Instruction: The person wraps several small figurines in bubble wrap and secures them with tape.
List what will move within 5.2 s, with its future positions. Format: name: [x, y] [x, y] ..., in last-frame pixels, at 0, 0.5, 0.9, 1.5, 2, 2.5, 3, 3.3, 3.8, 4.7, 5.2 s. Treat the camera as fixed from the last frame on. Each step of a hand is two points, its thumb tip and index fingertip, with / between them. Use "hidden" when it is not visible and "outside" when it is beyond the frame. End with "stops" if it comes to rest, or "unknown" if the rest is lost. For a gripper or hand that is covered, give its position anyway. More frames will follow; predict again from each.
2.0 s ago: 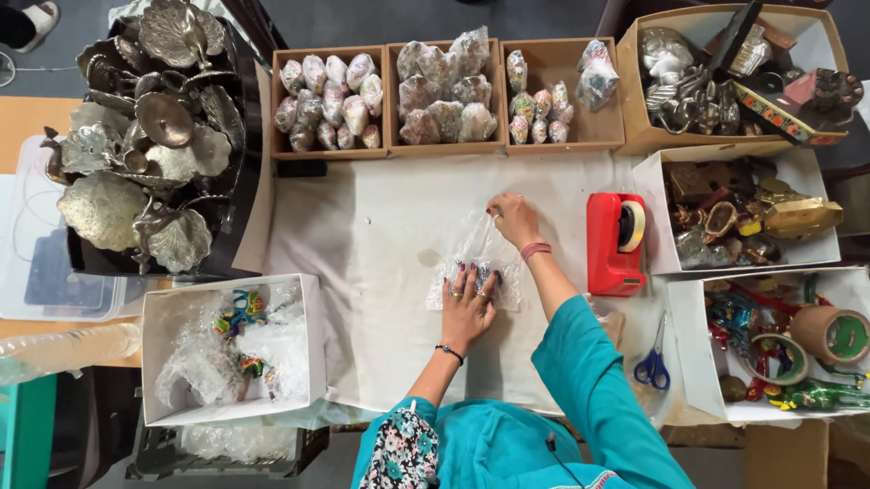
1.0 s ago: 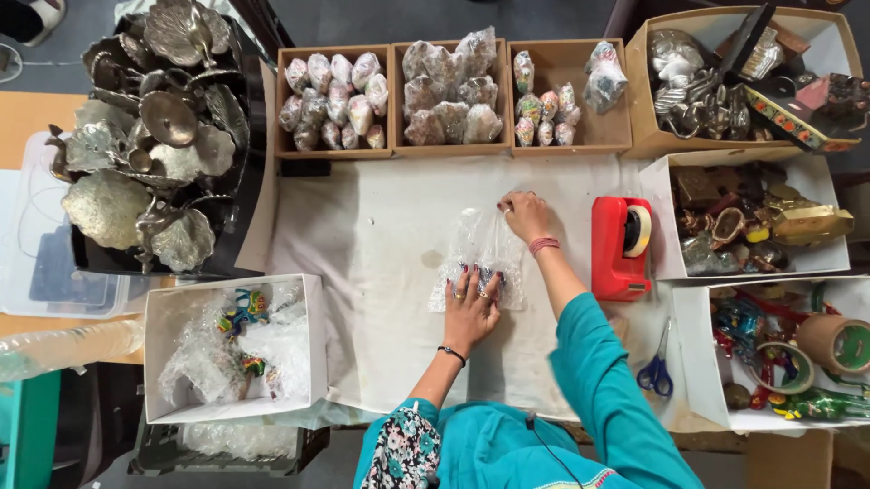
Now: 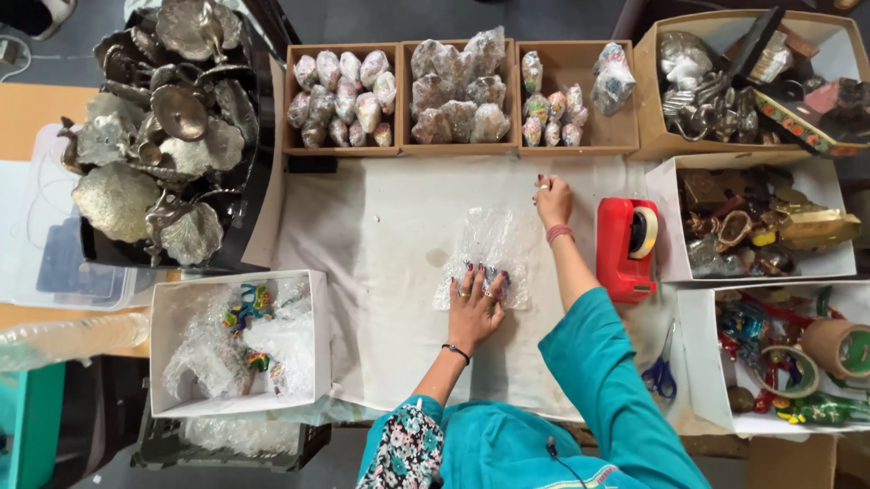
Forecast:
painted blue elephant figurine: [483, 278] [483, 283] [482, 283] [482, 282] [481, 281] [491, 284] [487, 290] [484, 291] [480, 288] [475, 303] [463, 314]
clear bubble wrap sheet: [484, 259] [489, 262] [486, 262] [481, 273] [478, 283] [489, 284] [489, 291] [483, 288] [480, 288] [478, 294] [460, 297]
left hand: [498, 305]/[501, 275] [498, 304]/[502, 273] [497, 304]/[500, 273] [496, 304]/[498, 273] [497, 302]/[488, 285] [490, 302]/[470, 284] [475, 324]/[454, 291] [454, 295]/[447, 299] [439, 314]/[457, 319] [449, 305]/[469, 294] [451, 317]/[459, 299]
right hand: [542, 177]/[537, 184] [585, 207]/[590, 190] [489, 225]/[501, 205] [487, 247]/[494, 241] [492, 285]/[494, 278] [489, 303]/[485, 295] [484, 317]/[478, 310] [491, 322]/[479, 315] [490, 318]/[478, 307] [485, 318]/[478, 301] [483, 326]/[485, 304]

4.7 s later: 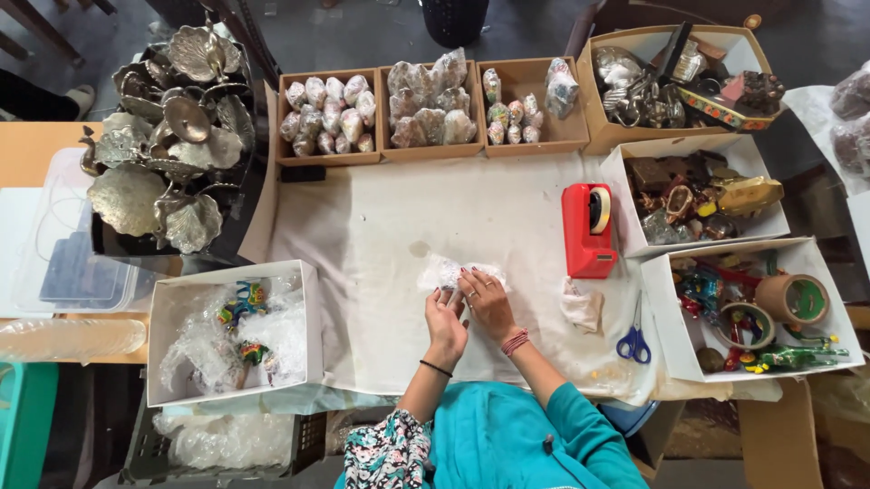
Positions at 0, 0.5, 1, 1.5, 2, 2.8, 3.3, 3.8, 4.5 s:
painted blue elephant figurine: [458, 285] [445, 287] [441, 284] [417, 279] [436, 286] [432, 286] [448, 301] [451, 328] [462, 319]
clear bubble wrap sheet: [459, 277] [441, 272] [437, 272] [420, 275] [432, 276] [425, 275] [443, 298] [451, 329] [459, 322]
left hand: [435, 292]/[453, 283] [434, 291]/[442, 279] [456, 300]/[459, 288] [430, 290]/[430, 268] [445, 299]/[446, 279] [443, 297]/[443, 286] [383, 300]/[355, 290] [451, 316]/[461, 329] [467, 315]/[474, 310]
right hand: [467, 295]/[459, 277] [463, 294]/[464, 274] [463, 292]/[467, 275] [491, 281]/[496, 264] [472, 285]/[470, 268] [454, 308]/[457, 281] [470, 310]/[466, 284] [478, 323]/[462, 309] [473, 292]/[463, 270]

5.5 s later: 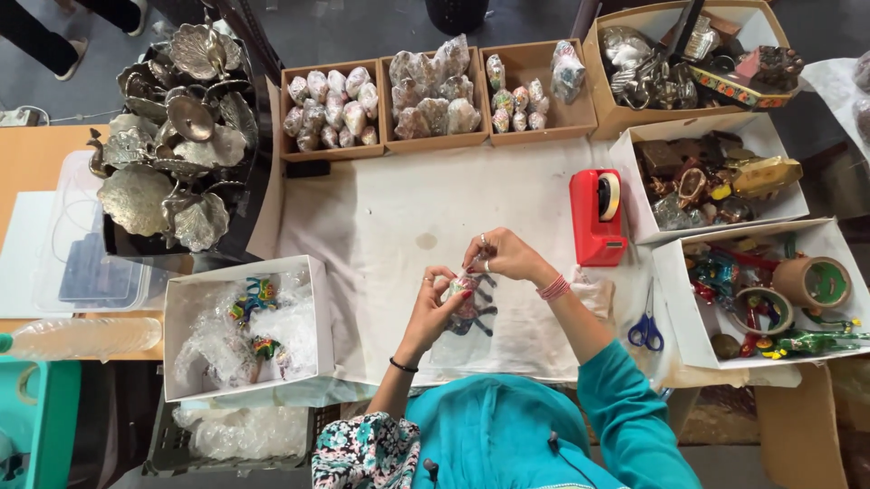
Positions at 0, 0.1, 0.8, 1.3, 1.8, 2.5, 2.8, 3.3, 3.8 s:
painted blue elephant figurine: [468, 302] [469, 300] [473, 304] [475, 312] [467, 308] [467, 321] [464, 319] [462, 319] [460, 312]
clear bubble wrap sheet: [465, 307] [466, 307] [470, 307] [473, 315] [466, 312] [465, 327] [462, 328] [459, 328] [462, 320]
left hand: [464, 293]/[453, 277] [464, 290]/[459, 279] [461, 300]/[456, 292] [463, 309]/[458, 299] [459, 306]/[440, 277] [462, 318]/[449, 280] [460, 312]/[443, 275] [454, 307]/[444, 277] [457, 304]/[453, 286]
right hand: [473, 268]/[467, 265] [474, 265]/[467, 263] [482, 266]/[485, 266] [483, 275]/[482, 263] [476, 278]/[473, 268] [473, 293]/[467, 274] [476, 297]/[465, 288] [482, 303]/[470, 295] [463, 326]/[459, 297]

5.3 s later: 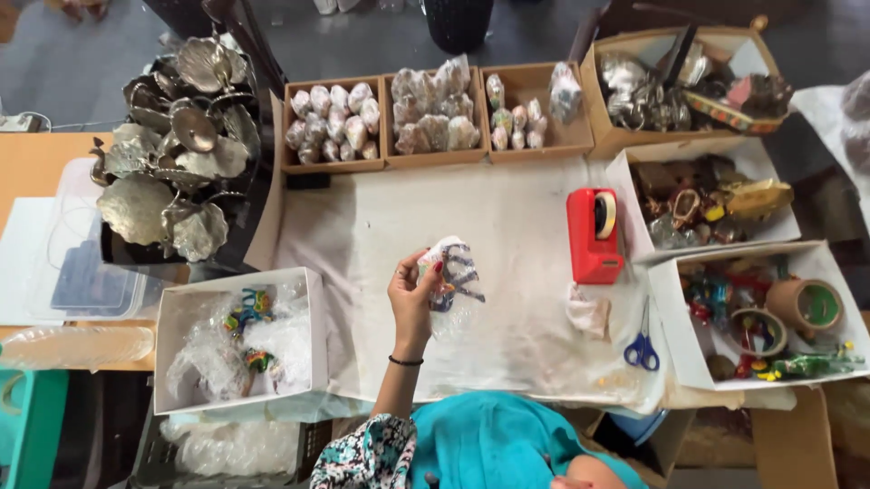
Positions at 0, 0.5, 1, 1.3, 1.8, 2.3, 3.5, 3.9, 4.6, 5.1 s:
painted blue elephant figurine: [451, 276] [464, 257] [470, 246] [469, 257] [471, 259] [468, 264] [468, 265] [468, 264] [463, 265] [462, 274]
clear bubble wrap sheet: [451, 285] [464, 267] [471, 255] [469, 264] [474, 264] [471, 268] [469, 268] [470, 266] [463, 269] [464, 275]
left hand: [435, 265]/[427, 250] [446, 247]/[438, 232] [455, 238]/[446, 222] [457, 249]/[448, 233] [466, 251]/[456, 235] [455, 256]/[447, 239] [452, 258]/[445, 242] [456, 259]/[449, 243] [455, 261]/[446, 244] [459, 269]/[452, 252]

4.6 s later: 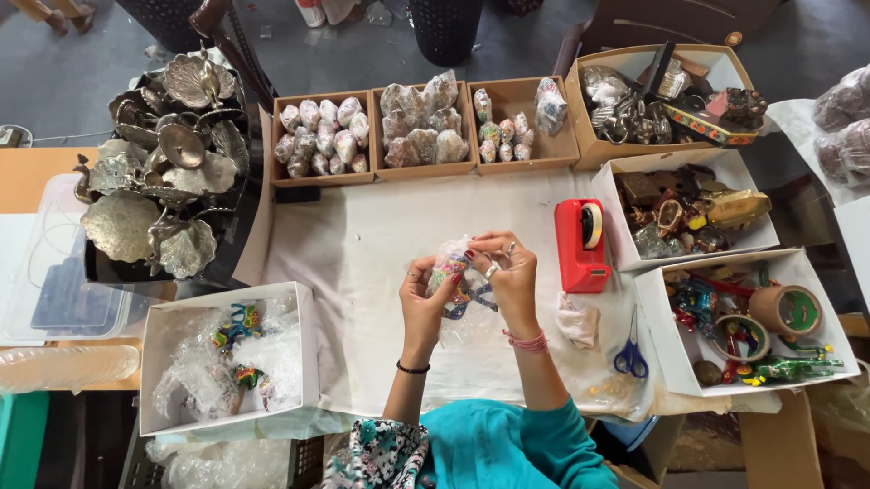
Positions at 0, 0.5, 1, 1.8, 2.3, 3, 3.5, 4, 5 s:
painted blue elephant figurine: [461, 281] [460, 290] [458, 282] [461, 292] [459, 295] [446, 294] [445, 286] stops
clear bubble wrap sheet: [461, 285] [461, 291] [459, 286] [461, 295] [459, 299] [446, 297] [446, 294] [448, 290] [445, 284]
left hand: [452, 277]/[443, 261] [457, 285]/[450, 268] [455, 273]/[444, 257] [463, 287]/[452, 261] [460, 285]/[448, 256] [437, 278]/[420, 254] [442, 279]/[430, 260] [448, 279]/[432, 261] [441, 274]/[425, 261]
right hand: [473, 253]/[474, 244] [483, 249]/[480, 250] [478, 248]/[475, 247] [475, 257]/[472, 254] [479, 267]/[467, 261] [453, 274]/[450, 273] [470, 296]/[448, 280] [504, 261]/[502, 248] [602, 256]/[601, 261]

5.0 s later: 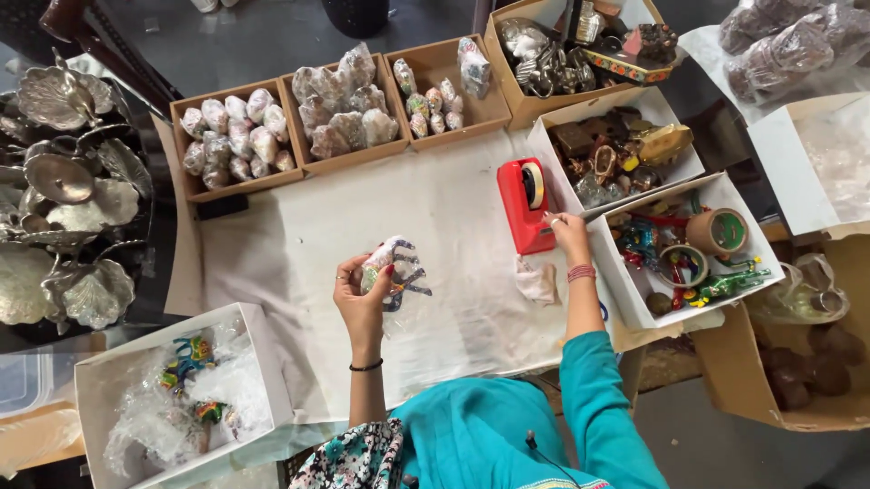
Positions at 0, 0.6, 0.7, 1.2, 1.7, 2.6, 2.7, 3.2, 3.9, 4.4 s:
painted blue elephant figurine: [391, 273] [390, 278] [391, 279] [403, 279] [410, 283] [410, 290] [412, 291] [410, 292] [419, 296] [421, 300]
clear bubble wrap sheet: [393, 277] [391, 282] [392, 283] [405, 284] [413, 281] [412, 286] [414, 287] [412, 289] [420, 301] [415, 303]
small strip of clear tape: hidden [549, 231] [548, 233] [540, 268] [423, 279] [418, 285] [420, 287] hidden hidden hidden
left hand: [386, 268]/[367, 257] [385, 272]/[366, 261] [386, 272]/[368, 260] [399, 274]/[382, 262] [420, 283]/[397, 269] [423, 291]/[401, 277] [425, 293]/[405, 279] [408, 296]/[400, 277] [405, 294]/[401, 276] [345, 281]/[396, 261]
right hand: [546, 215]/[546, 220] [553, 240]/[552, 238] [553, 242]/[551, 240] [536, 265]/[534, 261] [432, 277]/[426, 273] [427, 282]/[440, 260] [430, 284]/[442, 263] [424, 288]/[446, 275] [436, 277]/[445, 239] [444, 278]/[436, 263]

